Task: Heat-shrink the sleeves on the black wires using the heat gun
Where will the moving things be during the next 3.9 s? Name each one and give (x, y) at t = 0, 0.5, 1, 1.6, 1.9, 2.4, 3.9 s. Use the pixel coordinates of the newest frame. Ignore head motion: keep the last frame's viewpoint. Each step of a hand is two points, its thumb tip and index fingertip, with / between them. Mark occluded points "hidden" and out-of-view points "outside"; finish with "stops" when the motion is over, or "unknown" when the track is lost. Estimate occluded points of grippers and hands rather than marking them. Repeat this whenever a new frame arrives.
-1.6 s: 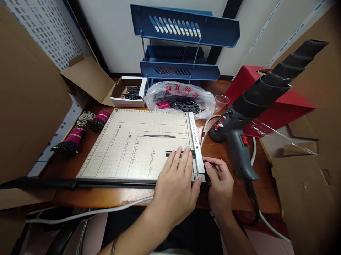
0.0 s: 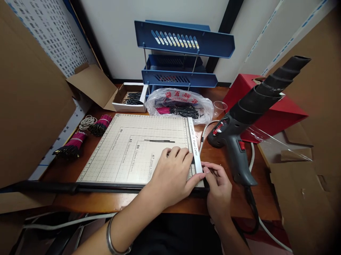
pair of thin black wires: (159, 141) (159, 141) (160, 141) (175, 150) hidden hidden hidden
left hand: (206, 173)/(194, 158) (208, 186)/(194, 154) (181, 153)/(169, 135) (210, 175)/(192, 150) (209, 176)/(193, 148) (206, 176)/(191, 150) (184, 112)/(182, 109)

